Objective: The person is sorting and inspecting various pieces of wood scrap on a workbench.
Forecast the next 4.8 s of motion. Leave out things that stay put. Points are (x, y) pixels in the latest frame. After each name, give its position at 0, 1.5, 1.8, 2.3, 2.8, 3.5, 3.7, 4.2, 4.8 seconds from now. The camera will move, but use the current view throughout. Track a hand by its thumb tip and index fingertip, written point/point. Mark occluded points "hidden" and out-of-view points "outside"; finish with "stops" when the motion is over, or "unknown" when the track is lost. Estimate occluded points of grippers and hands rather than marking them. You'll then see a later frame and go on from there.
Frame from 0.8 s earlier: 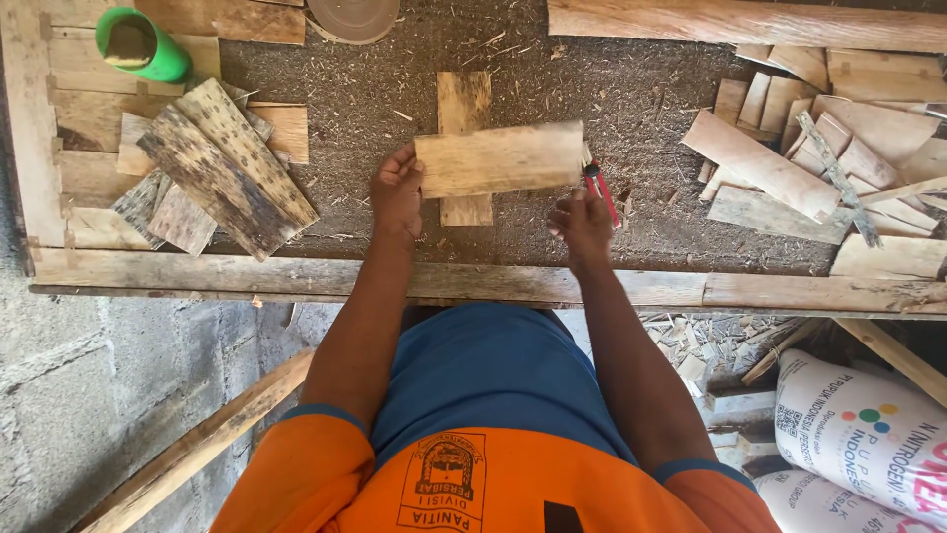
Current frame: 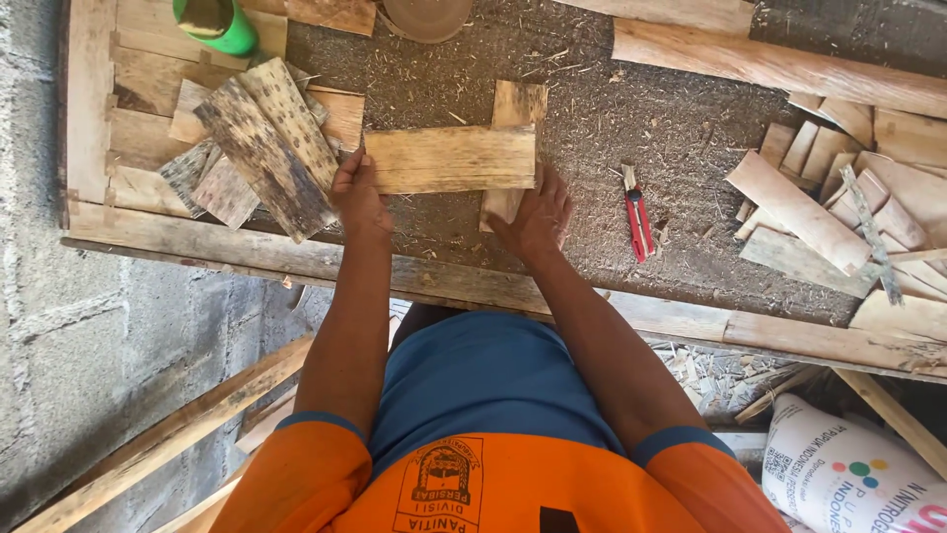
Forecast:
pale rectangular wood veneer piece: (450, 158) (504, 174) (501, 174) hidden hidden (551, 166) (549, 167) (543, 163) (571, 158)
wood veneer piece with dark stains: (513, 154) (590, 131) (558, 138) (499, 175) (539, 144) (559, 162) (557, 162) (548, 158) (572, 151)
left hand: (369, 157)/(365, 151) (432, 170)/(425, 160) (437, 169)/(431, 156) (444, 170)/(438, 160) (460, 173)/(453, 161) (576, 206)/(533, 118) (577, 201)/(532, 121) (578, 208)/(522, 116) (558, 201)/(510, 114)
right hand: (486, 219)/(543, 160) (607, 205)/(646, 149) (601, 193)/(616, 138) (552, 212)/(549, 150) (564, 182)/(574, 178) (552, 177)/(555, 169) (564, 180)/(579, 152) (567, 185)/(572, 139) (627, 169)/(636, 135)

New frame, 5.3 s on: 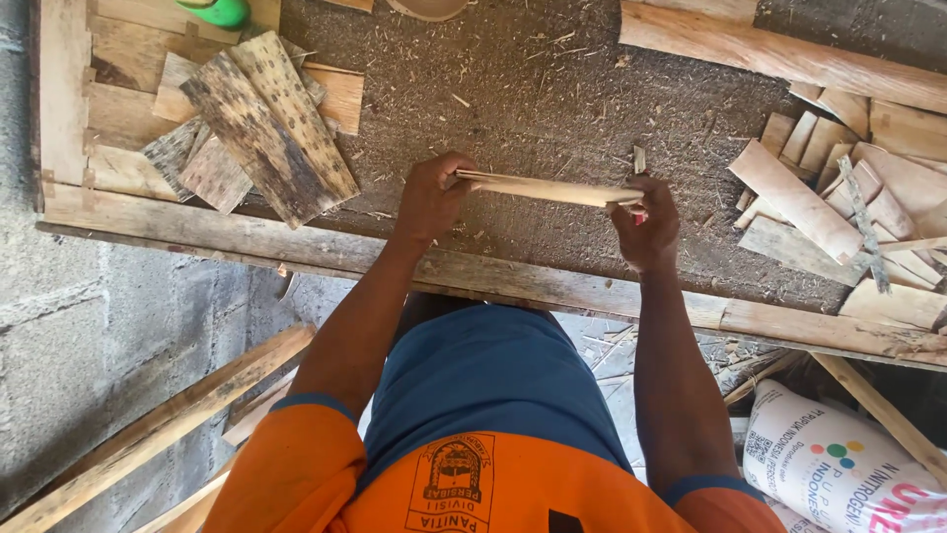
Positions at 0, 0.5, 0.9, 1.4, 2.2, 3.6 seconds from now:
pale rectangular wood veneer piece: (547, 191) (522, 199) (526, 199) hidden hidden (505, 191)
wood veneer piece with dark stains: (547, 187) (522, 195) (526, 195) (513, 189) (517, 185) (611, 154)
left hand: (476, 181)/(475, 175) (463, 197)/(467, 188) (461, 191)/(465, 180) (443, 171)/(436, 157) (441, 175)/(441, 166) (437, 186)/(434, 175)
right hand: (609, 201)/(626, 187) (591, 206)/(591, 203) (590, 206)/(595, 202) (586, 205)/(593, 201) (581, 204)/(588, 199) (607, 225)/(656, 189)

